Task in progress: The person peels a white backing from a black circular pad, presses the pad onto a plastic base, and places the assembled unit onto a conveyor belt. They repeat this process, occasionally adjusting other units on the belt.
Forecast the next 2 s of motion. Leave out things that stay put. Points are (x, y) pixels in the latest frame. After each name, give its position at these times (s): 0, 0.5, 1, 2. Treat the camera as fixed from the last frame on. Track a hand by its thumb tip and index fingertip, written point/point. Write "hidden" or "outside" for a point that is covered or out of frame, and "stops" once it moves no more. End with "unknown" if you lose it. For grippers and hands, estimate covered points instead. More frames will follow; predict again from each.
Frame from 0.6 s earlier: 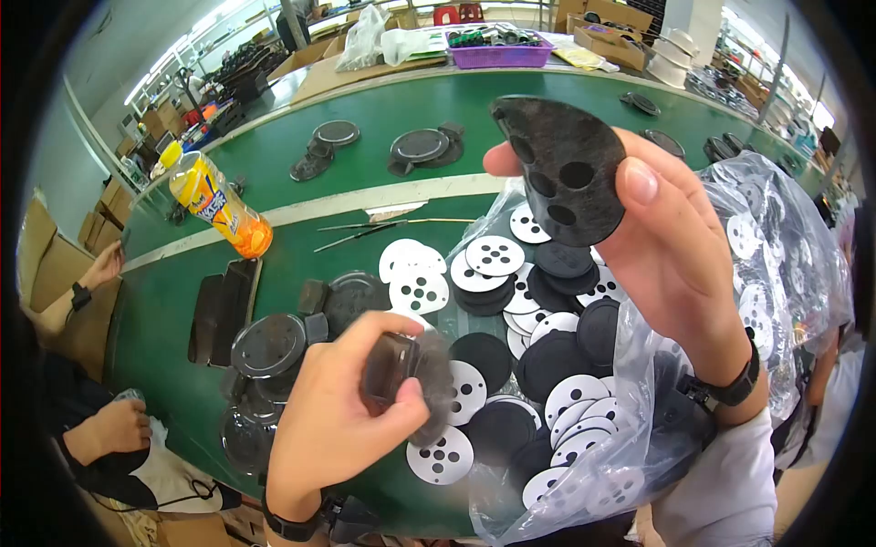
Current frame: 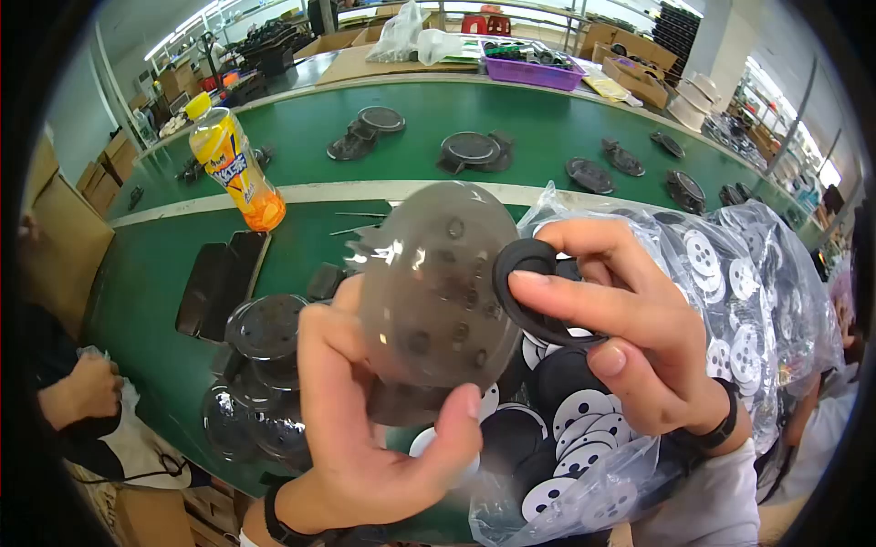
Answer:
black circular pad: (545, 291) (544, 342) (532, 344) (516, 339)
translucent gray plastic base: (441, 294) (478, 331) stops
left hand: (472, 391)/(399, 343) (499, 423)/(438, 376) (483, 425)/(440, 381) (491, 405)/(451, 374)
right hand: (606, 353)/(530, 285) (587, 427)/(530, 311) (562, 424)/(518, 316) (544, 366)/(515, 313)

